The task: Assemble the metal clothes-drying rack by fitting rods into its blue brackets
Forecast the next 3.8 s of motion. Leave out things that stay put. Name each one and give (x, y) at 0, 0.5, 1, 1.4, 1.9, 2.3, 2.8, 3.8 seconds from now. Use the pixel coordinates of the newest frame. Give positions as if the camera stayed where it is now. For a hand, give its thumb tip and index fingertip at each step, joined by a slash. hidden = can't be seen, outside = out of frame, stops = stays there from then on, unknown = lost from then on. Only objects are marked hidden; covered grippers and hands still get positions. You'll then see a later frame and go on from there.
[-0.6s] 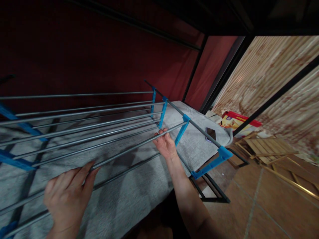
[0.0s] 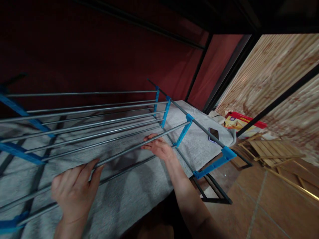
grey metal rod: (127, 151) (120, 154) (121, 153) (116, 151) (116, 150) (116, 148) (120, 148) (104, 152)
left hand: (101, 167)/(98, 160) (100, 168)/(98, 157) (23, 198)/outside outside outside outside outside unknown
right hand: (153, 141)/(150, 137) (139, 147)/(136, 146) (139, 146)/(136, 144) (141, 143)/(138, 141) (142, 142)/(138, 140) (140, 142)/(137, 140) (131, 166)/(127, 169) outside

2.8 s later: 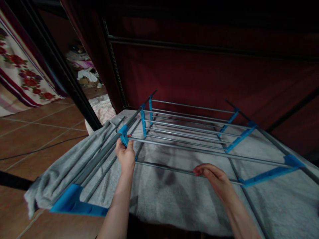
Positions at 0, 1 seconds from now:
right hand: (203, 171)/(197, 170) (123, 143)/(131, 141)

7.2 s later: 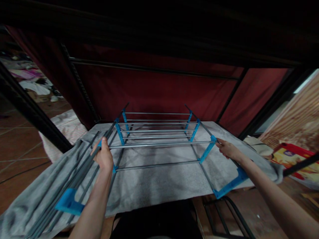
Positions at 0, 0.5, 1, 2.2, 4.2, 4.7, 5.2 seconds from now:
right hand: (215, 144)/(213, 141) (216, 145)/(213, 143) (216, 145)/(215, 142) (173, 147)/(178, 148) stops

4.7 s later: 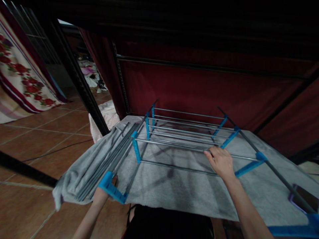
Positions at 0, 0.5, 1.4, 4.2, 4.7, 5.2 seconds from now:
grey metal rod: (124, 155) (125, 156) (96, 141) (193, 184) (192, 181) (189, 176)
right hand: (205, 153)/(209, 155) (205, 153)/(209, 155) (205, 153)/(208, 154) (233, 170)/(229, 169) stops

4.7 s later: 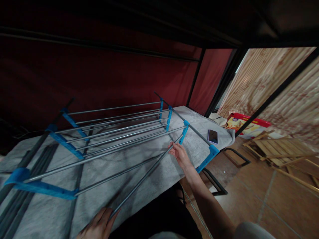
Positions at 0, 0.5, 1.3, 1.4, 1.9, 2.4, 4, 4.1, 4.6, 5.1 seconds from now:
grey metal rod: (146, 176) (143, 173) (126, 175) (126, 174) (132, 163) (132, 159) (129, 159) (129, 159) (129, 158) (132, 158)
right hand: (173, 144)/(172, 145) (173, 143)/(172, 144) (131, 177)/(124, 173) (131, 175)/(124, 172) (130, 168)/(123, 168) (129, 165)/(123, 163) (57, 194)/(49, 189) (57, 194)/(49, 189) (62, 190)/(46, 187) (64, 189)/(68, 184)

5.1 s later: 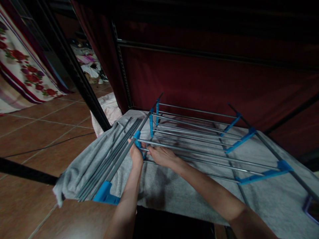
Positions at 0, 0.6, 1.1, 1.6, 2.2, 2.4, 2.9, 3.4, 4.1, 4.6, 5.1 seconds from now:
right hand: (148, 154)/(148, 151) (148, 154)/(148, 153) (148, 154)/(148, 152) (148, 156)/(148, 154) (148, 154)/(149, 153) (148, 154)/(149, 153) (149, 153)/(149, 152) (149, 153)/(148, 152) (149, 153)/(149, 153) (148, 153)/(149, 151) (155, 156)/(155, 147)

